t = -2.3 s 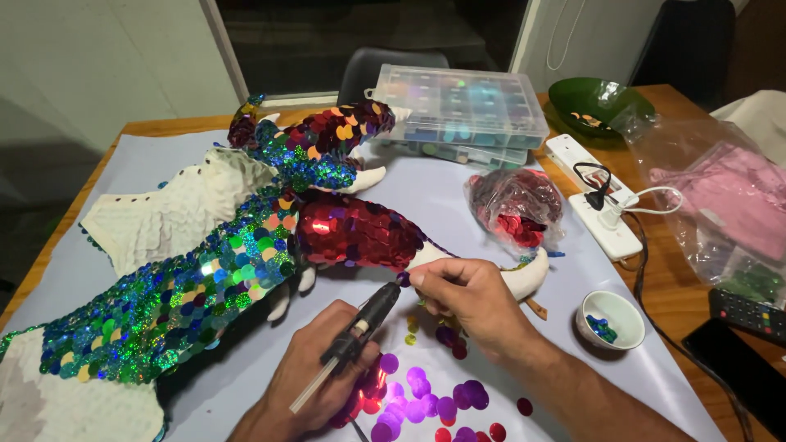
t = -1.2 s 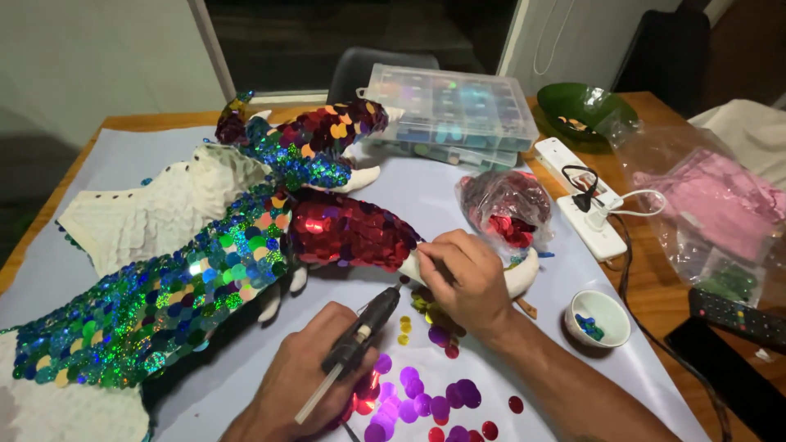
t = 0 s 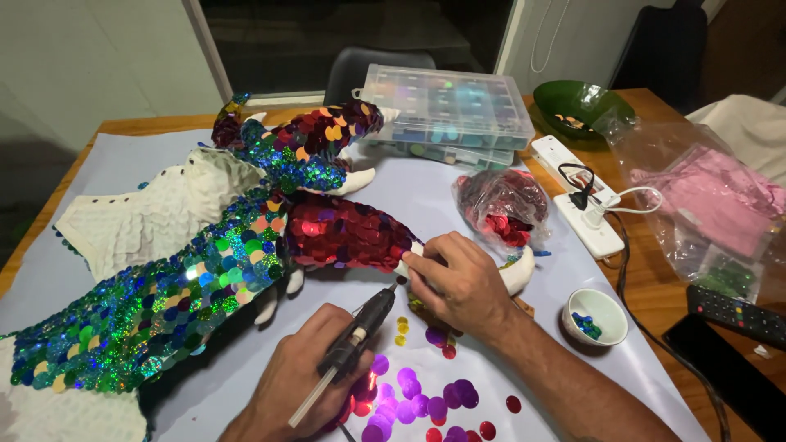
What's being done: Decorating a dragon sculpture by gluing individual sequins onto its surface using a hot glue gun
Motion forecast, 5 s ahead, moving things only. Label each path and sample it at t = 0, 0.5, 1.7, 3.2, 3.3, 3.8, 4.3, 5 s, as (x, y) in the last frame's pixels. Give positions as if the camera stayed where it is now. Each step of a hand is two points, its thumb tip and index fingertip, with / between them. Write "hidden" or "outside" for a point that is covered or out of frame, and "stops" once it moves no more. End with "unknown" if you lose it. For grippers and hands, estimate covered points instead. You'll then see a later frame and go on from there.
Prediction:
black hot glue gun: (359, 334) (351, 329) (327, 409) (260, 404) (246, 407) (270, 401) (252, 399) (357, 323)
dark purple sequin: hidden hidden hidden hidden hidden hidden (329, 341) (412, 271)
left hand: (370, 352)/(364, 343) (364, 350)/(355, 334) (343, 431)/(347, 394) (278, 425)/(280, 392) (266, 422)/(283, 390) (288, 422)/(299, 394) (274, 417)/(290, 388) (368, 340)/(364, 349)
right hand: (407, 266)/(406, 256) (432, 266)/(409, 257) (479, 328)/(438, 319) (354, 416)/(325, 385) (355, 395)/(332, 370) (322, 360)/(307, 359) (328, 338)/(328, 338) (420, 274)/(415, 275)

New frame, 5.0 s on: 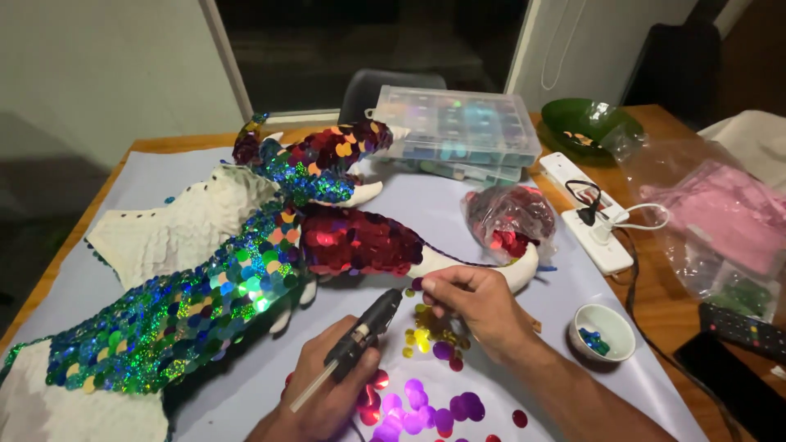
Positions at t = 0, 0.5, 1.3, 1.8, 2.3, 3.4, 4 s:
dark purple sequin: (418, 284) (404, 302) (407, 297) (408, 295) (418, 276) (407, 268) (405, 266)
left hand: (373, 350)/(370, 359) (368, 352)/(371, 355) (374, 357)/(362, 367) (376, 356)/(357, 372) (370, 348)/(362, 354) stops
right hand: (425, 287)/(420, 288) (412, 299)/(407, 304) (415, 297)/(410, 301) (417, 295)/(410, 299) (424, 280)/(423, 279) (405, 271)/(421, 287) (405, 276)/(408, 270)

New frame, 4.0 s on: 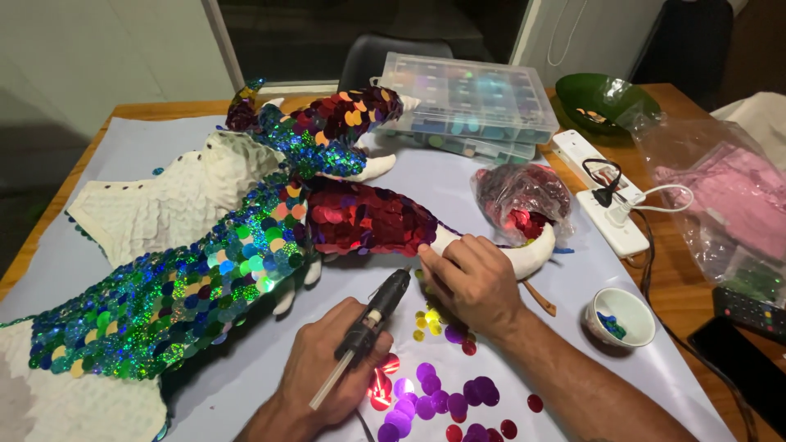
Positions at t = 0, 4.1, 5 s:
black hot glue gun: (373, 317) hidden (489, 72)
clear plastic organizer box: (464, 96) (538, 99) (588, 90)
left hand: (385, 335)/(370, 341) (449, 279)/(445, 253) (510, 77)/(511, 81)
right hand: (421, 258)/(424, 252) (523, 149)/(529, 133) (509, 103)/(521, 102)

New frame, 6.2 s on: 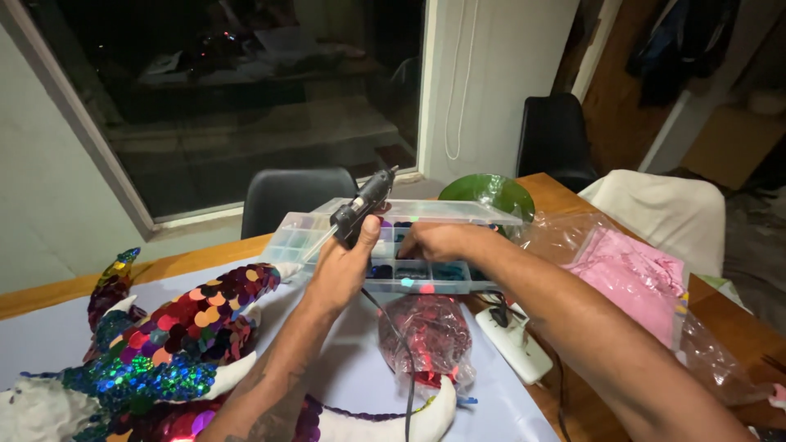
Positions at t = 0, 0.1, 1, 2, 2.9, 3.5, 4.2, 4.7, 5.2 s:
black hot glue gun: (362, 205) (360, 206) (368, 188) (370, 196) (371, 194) (318, 319) outside outside outside
bunch of dark purple sequins: hidden hidden (477, 255) (477, 253) (478, 250) (473, 362) outside outside outside
left hand: (381, 209)/(378, 209) (380, 209)/(379, 208) (380, 208)/(387, 201) (382, 208)/(390, 202) (382, 210)/(386, 206) (326, 354)/(373, 326) unknown
right hand: (411, 256)/(398, 261) (413, 257)/(399, 260) (468, 264)/(472, 260) (476, 258)/(476, 254) (478, 253)/(474, 248) (474, 367)/(466, 350) outside outside outside

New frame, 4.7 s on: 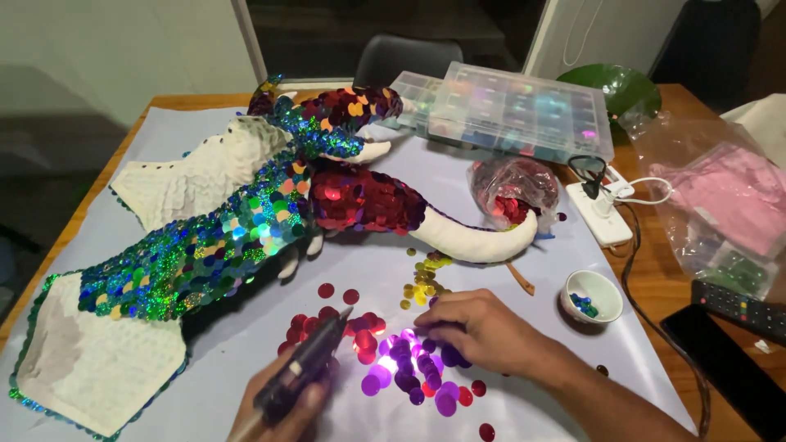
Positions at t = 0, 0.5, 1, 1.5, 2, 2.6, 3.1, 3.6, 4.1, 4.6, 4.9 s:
black hot glue gun: (301, 366) (339, 313) (328, 302) (332, 304) (336, 304) (338, 305) (341, 309) (342, 306) (343, 308) (343, 303) (344, 301)
purple sequin: hidden hidden (395, 271) (391, 277) (394, 283) (383, 289) (387, 273) (388, 273) (387, 275) (400, 262) (397, 252)
left hand: (323, 387)/(336, 372) (358, 321)/(367, 324) (344, 311)/(346, 305) (348, 314)/(344, 309) (350, 316)/(348, 311) (352, 318)/(349, 312) (356, 322)/(359, 310) (355, 321)/(354, 314) (354, 323)/(356, 316) (354, 319)/(344, 315) (353, 317)/(351, 304)
right hand: (425, 333)/(415, 327) (425, 356)/(422, 345) (401, 276)/(396, 272) (399, 281)/(398, 283) (400, 283)/(390, 280) (389, 293)/(386, 296) (399, 278)/(392, 280) (400, 279)/(393, 281) (398, 281)/(391, 281) (411, 265)/(410, 271) (407, 260)/(420, 270)

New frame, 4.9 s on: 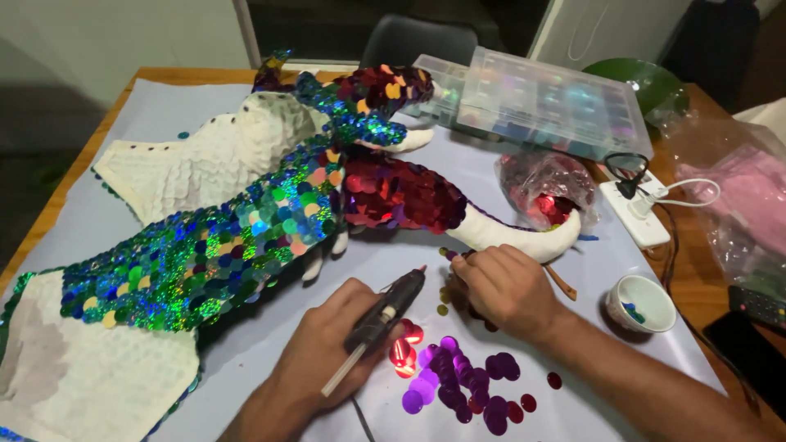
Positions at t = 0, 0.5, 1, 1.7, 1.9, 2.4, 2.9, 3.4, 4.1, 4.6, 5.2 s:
black hot glue gun: (387, 312) (389, 319) (387, 318) (386, 318) (386, 317) (385, 316) (393, 324) (390, 322) (386, 320) (386, 324) (395, 333)
purple sequin: (453, 258) (442, 248) (438, 237) (446, 234) (446, 232) (449, 226) stops
purple sequin: hidden hidden hidden hidden hidden hidden hidden (472, 381) (458, 345) (444, 314) (445, 292)
left hand: (400, 331)/(393, 315) (379, 346)/(403, 329) (387, 343)/(400, 330) (399, 337)/(389, 324) (400, 338)/(391, 324) (400, 334)/(385, 320) (408, 346)/(399, 323) (405, 345)/(401, 319) (402, 339)/(395, 326) (404, 344)/(400, 323) (411, 355)/(404, 332)
right hand: (455, 265)/(468, 276) (439, 255)/(456, 264) (437, 244)/(448, 255) (446, 240)/(456, 253) (448, 237)/(453, 243) (467, 241)/(449, 230) (507, 370)/(496, 359) (474, 380)/(473, 380) (462, 338)/(456, 341) (450, 321)/(448, 314) (454, 295)/(445, 291)

